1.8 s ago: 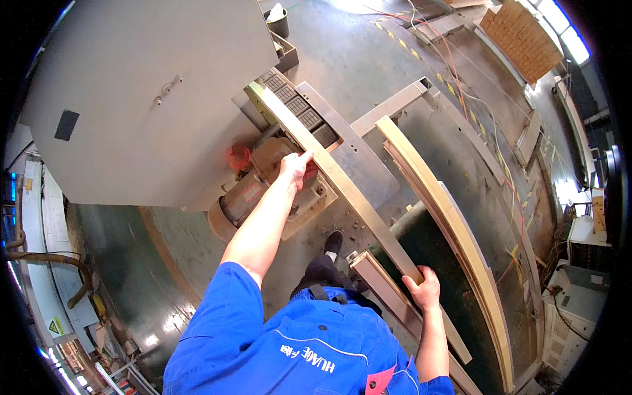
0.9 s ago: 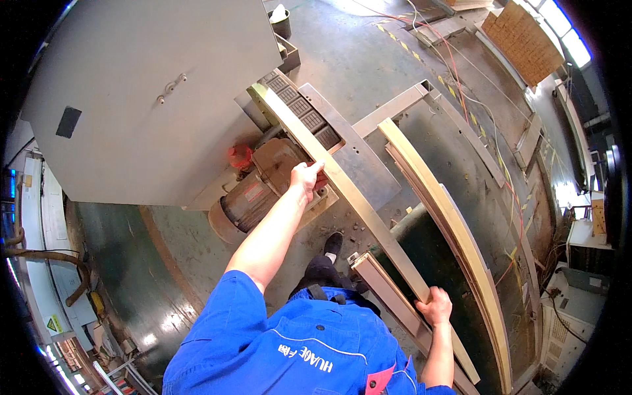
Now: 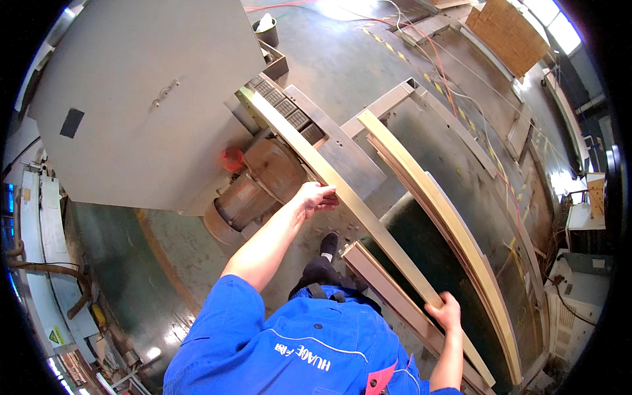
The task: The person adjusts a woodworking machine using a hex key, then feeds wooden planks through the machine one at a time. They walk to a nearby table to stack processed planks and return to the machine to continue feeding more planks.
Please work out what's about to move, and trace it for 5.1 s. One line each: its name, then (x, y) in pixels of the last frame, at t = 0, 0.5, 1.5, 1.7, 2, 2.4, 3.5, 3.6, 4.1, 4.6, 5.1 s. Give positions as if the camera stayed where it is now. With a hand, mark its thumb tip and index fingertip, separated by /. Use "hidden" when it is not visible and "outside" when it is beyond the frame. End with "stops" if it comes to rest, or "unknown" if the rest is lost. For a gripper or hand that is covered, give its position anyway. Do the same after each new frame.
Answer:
long pale wooden plank: (377, 230) (392, 248) (441, 313) (442, 316) (443, 321) (470, 364) (426, 321) (427, 326) (424, 321) (417, 316) (419, 334)
left hand: (334, 187)/(334, 191) (323, 193)/(331, 169) (416, 274)/(413, 262) (416, 281)/(414, 270) (412, 300)/(419, 294) (331, 237)/(350, 219) (406, 321)/(420, 304) (404, 325)/(420, 307) (345, 239)/(340, 240) (346, 242)/(345, 245) (353, 267)/(349, 251)
right hand: (428, 309)/(440, 300) (415, 285)/(428, 292) (463, 358)/(468, 358) (464, 359)/(469, 359) (472, 361)/(482, 359) (472, 364)/(475, 360) (441, 362)/(465, 346) (436, 355)/(459, 339) (429, 342)/(447, 330) (399, 312)/(418, 301) (421, 333)/(424, 324)

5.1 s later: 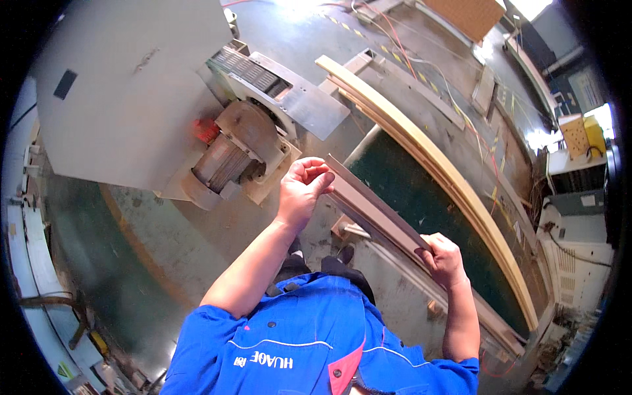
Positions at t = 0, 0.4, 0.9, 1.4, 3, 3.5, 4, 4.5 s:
long pale wooden plank: (420, 247) (419, 263) (473, 300) (488, 272) (434, 146) stops
left hand: (330, 174)/(324, 161) (322, 191)/(307, 169) (297, 161)/(302, 146) (285, 118)/(288, 125) (276, 282)/(267, 277) (274, 256)/(266, 251) (271, 194)/(268, 188) (273, 161)/(272, 159)
right hand: (421, 251)/(421, 240) (417, 274)/(416, 260) (464, 307)/(468, 300) (478, 259)/(478, 259) (547, 350)/(561, 327) unknown

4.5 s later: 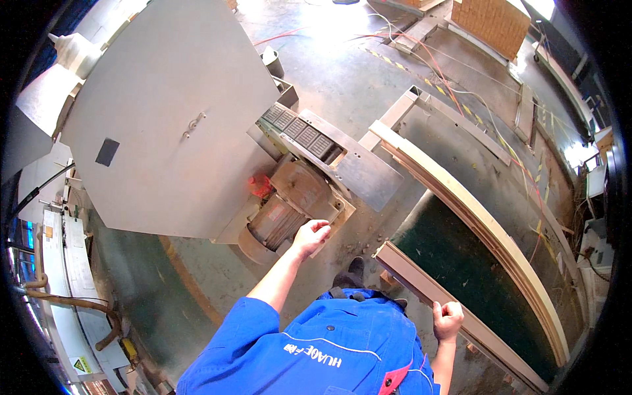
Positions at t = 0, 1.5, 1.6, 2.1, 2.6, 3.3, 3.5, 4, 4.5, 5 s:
left hand: (329, 228)/(328, 224) (350, 225)/(349, 223) (360, 230)/(355, 221) (389, 243)/(370, 232) (431, 203)/(446, 169) (425, 186)/(425, 183) (425, 185)/(423, 183) (432, 183)/(429, 182) (432, 181)/(430, 178) (365, 231)/(350, 205)
right hand: (437, 305)/(443, 316) (495, 254)/(501, 254) (503, 247)/(513, 242) (486, 252)/(501, 244) (496, 253)/(499, 245) (496, 254)/(500, 246) (488, 250)/(500, 246) stops

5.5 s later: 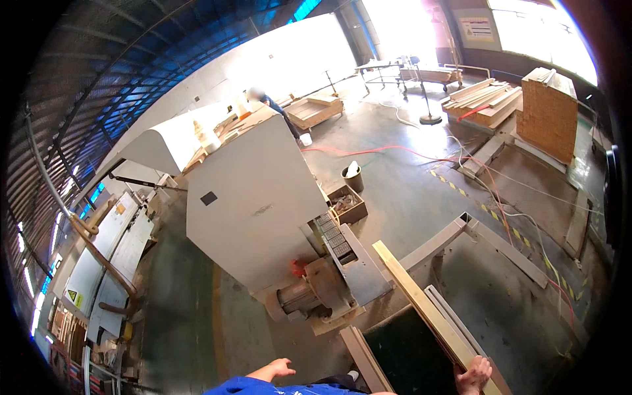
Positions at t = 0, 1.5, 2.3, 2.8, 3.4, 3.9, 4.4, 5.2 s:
left hand: (296, 373)/(290, 362) (315, 366)/(311, 356) (317, 364)/(312, 353) (317, 368)/(313, 358) (316, 367)/(311, 356) (311, 336)/(305, 325) (367, 252)/(384, 217) (360, 279)/(358, 248)

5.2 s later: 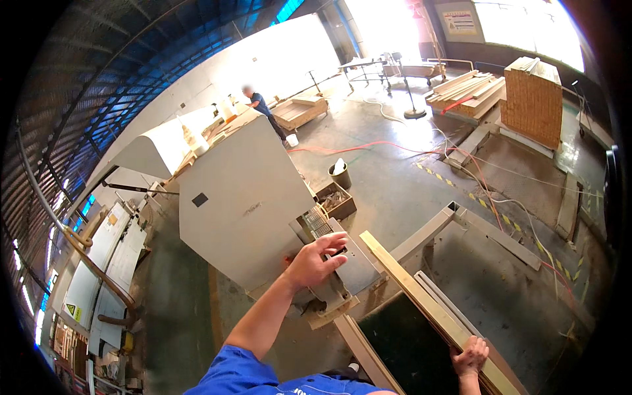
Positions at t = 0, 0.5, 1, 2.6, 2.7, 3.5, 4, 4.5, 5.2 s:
left hand: (346, 262)/(343, 233) (316, 347)/(314, 335) (321, 330)/(321, 323) (240, 376)/(242, 371) (229, 378)/(231, 374) (192, 378)/(193, 380) (177, 347)/(181, 351) (172, 298)/(172, 301) (175, 256)/(176, 260)
right hand: (454, 347)/(471, 344) (461, 328)/(484, 316) (396, 358)/(427, 346) outside outside (267, 349)/(270, 352) (218, 289)/(221, 291) (220, 266)/(222, 269) (208, 214)/(209, 216)

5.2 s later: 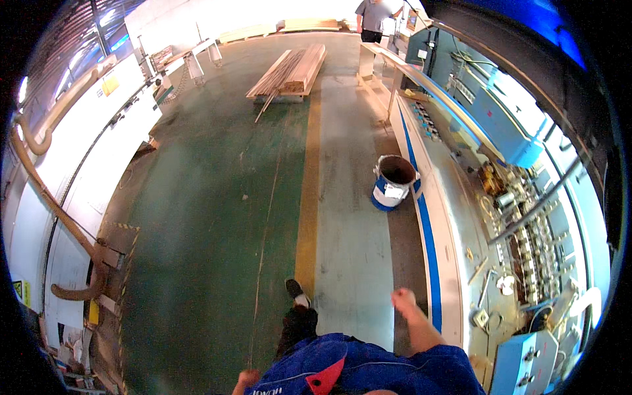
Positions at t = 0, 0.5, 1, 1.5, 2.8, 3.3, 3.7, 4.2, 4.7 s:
left hand: (260, 369)/(259, 373) (251, 199)/(247, 200) (271, 160)/(269, 164) (300, 96)/(298, 96) (360, 50)/(360, 51) (383, 52)/(389, 50) (388, 56)/(392, 57) (387, 57)/(392, 55) (381, 53)/(388, 53)
right hand: (392, 295)/(394, 299) (380, 252)/(382, 253) (369, 150)/(370, 154) (372, 87)/(376, 90) (387, 55)/(397, 55) stops

